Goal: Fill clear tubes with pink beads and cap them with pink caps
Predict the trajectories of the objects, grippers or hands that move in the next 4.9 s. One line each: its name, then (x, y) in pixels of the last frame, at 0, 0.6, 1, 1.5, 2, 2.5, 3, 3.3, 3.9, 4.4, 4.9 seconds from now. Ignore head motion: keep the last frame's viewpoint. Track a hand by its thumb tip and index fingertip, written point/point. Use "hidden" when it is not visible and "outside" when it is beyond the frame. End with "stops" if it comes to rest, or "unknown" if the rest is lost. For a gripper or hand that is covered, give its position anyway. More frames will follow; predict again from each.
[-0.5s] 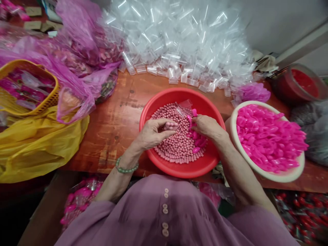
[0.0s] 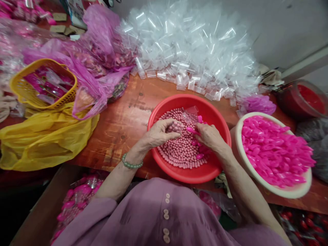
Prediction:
clear plastic tube: (175, 127) (172, 125) (171, 125) (171, 123) (172, 123) (172, 125) (171, 125) (170, 126) (172, 125) (174, 121) (173, 121)
pink plastic cap: (191, 130) (186, 123) (178, 119) (182, 121) (186, 116) (186, 117) (189, 116) (181, 113) (188, 113) (180, 110) (176, 111)
left hand: (183, 137)/(182, 128) (184, 134)/(178, 126) (182, 131)/(179, 122) (182, 129)/(174, 122) (183, 126)/(179, 126) (172, 112)/(180, 125) (162, 103)/(182, 122) (166, 104)/(183, 123) (175, 115)/(181, 123) (177, 126)/(182, 118) (180, 125)/(181, 120)
right hand: (196, 132)/(197, 132) (184, 127)/(188, 113) (180, 129)/(180, 117) (178, 126)/(183, 119) (187, 117)/(189, 115) (183, 120)/(188, 117) (184, 121)/(192, 115) (177, 117)/(182, 112) (188, 115)/(191, 112) (179, 110)/(184, 109) (175, 110)/(179, 111)

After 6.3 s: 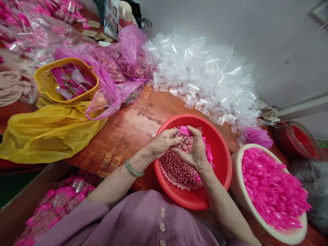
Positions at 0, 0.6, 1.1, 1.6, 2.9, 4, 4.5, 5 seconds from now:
clear plastic tube: (185, 141) (182, 139) (180, 141) (183, 145) (180, 142) (146, 158) hidden hidden
pink plastic cap: (185, 131) (185, 131) (184, 135) (185, 135) (182, 132) (148, 151) hidden hidden
clear plastic tube: hidden hidden hidden hidden hidden hidden (186, 138) (180, 143)
left hand: (189, 138)/(188, 138) (190, 141)/(192, 138) (188, 143)/(190, 142) (188, 141)/(189, 141) (191, 139)/(186, 138) (150, 145)/(152, 157) (94, 183)/(90, 189) (125, 185)/(130, 184)
right hand: (172, 149)/(186, 127) (186, 132)/(189, 131) (185, 138)/(186, 134) (174, 149)/(182, 131) (175, 144)/(181, 124) (181, 144)/(184, 131) (183, 143)/(182, 135) (185, 142)/(182, 141)

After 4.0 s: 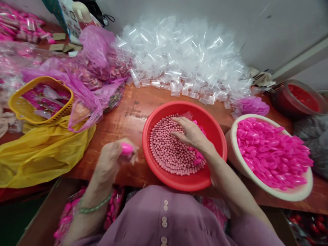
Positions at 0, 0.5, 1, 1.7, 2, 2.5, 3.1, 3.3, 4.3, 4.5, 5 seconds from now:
clear plastic tube: hidden (177, 127) (171, 133) (159, 144) (167, 137) (172, 134) (173, 134) (171, 135) (165, 130) (169, 131) (169, 136)
pink plastic cap: hidden hidden hidden hidden hidden hidden (191, 124) (181, 132) (176, 131) (181, 128) (182, 127)
left hand: (124, 142)/(136, 153) (99, 190)/(97, 197) (120, 186)/(126, 184) (157, 143)/(160, 128) (166, 142)/(170, 132) (179, 138)/(178, 135) (178, 141)/(177, 140) (178, 139)/(175, 139) (174, 130)/(171, 128) (176, 133)/(174, 131) (179, 139)/(174, 140)
right hand: (170, 133)/(170, 120) (174, 132)/(172, 124) (177, 131)/(174, 130) (160, 154)/(156, 149) (167, 146)/(163, 140) (194, 124)/(192, 125) (187, 126)/(187, 122) (185, 126)/(185, 121) (170, 137)/(172, 132) (177, 131)/(177, 130) (184, 120)/(181, 128)

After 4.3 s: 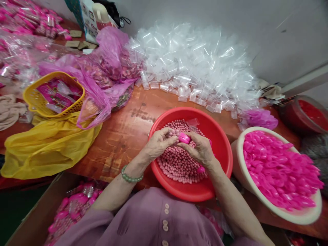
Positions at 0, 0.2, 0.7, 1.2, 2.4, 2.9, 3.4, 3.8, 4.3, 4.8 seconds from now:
clear plastic tube: (174, 137) (178, 138) (177, 142) (176, 141) (175, 139) (174, 141) (172, 146) (170, 148) (164, 152) (145, 146)
pink plastic cap: (184, 138) (190, 136) (192, 135) (185, 141) (176, 131) (174, 131) (174, 136) (170, 140) (166, 146) (146, 139)
left hand: (183, 138)/(179, 135) (186, 141)/(182, 138) (188, 147)/(182, 147) (186, 146)/(180, 146) (184, 139)/(181, 140) (183, 138)/(181, 140) (174, 124)/(179, 141) (172, 132)/(171, 138) (166, 134)/(171, 139) (135, 132)/(135, 124)
right hand: (178, 144)/(180, 139) (185, 138)/(185, 137) (194, 128)/(189, 135) (186, 135)/(189, 145) (168, 147)/(174, 126) (168, 145)/(174, 130) (170, 146)/(173, 135) (167, 148)/(170, 139) (167, 155)/(165, 138) (191, 125)/(197, 122)

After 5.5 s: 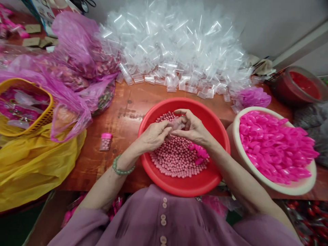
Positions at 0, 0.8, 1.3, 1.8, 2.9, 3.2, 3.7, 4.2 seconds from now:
clear plastic tube: (176, 124) (173, 130) (172, 133) (177, 133) (174, 137) (179, 136) (177, 137) (170, 135)
left hand: (172, 128)/(173, 132) (158, 147)/(163, 140) (170, 140)/(174, 125) (178, 141)/(177, 139) (182, 146)/(178, 141) (184, 145)/(181, 140) (184, 145)/(181, 140) (182, 143)/(175, 136)
right hand: (171, 133)/(174, 119) (176, 135)/(173, 137) (170, 145)/(168, 137) (173, 141)/(176, 134) (186, 137)/(189, 135) (191, 150)/(188, 144) (193, 148)/(193, 148) (190, 138)/(187, 133)

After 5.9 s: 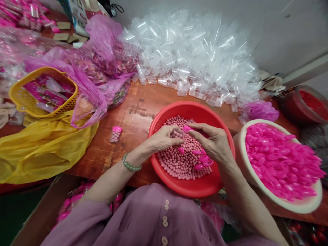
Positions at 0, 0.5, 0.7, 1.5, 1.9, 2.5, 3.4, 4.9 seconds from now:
clear plastic tube: (177, 133) (174, 135) (175, 133) (173, 129) (174, 128) (176, 130) (176, 131) (166, 135)
pink plastic cap: (187, 128) (177, 129) (179, 129) (177, 123) (177, 121) (181, 125) (180, 125) (167, 126)
left hand: (187, 143)/(182, 137) (190, 142)/(182, 142) (190, 136)/(184, 139) (185, 125)/(181, 131) (183, 123)/(180, 129) (189, 135)/(185, 135) (187, 134)/(180, 134) (168, 118)/(170, 126)
right hand: (189, 132)/(185, 126) (181, 134)/(174, 129) (184, 133)/(178, 126) (185, 136)/(181, 123) (191, 121)/(193, 118) (182, 125)/(176, 120) (174, 135)/(175, 116) (166, 139)/(166, 118)

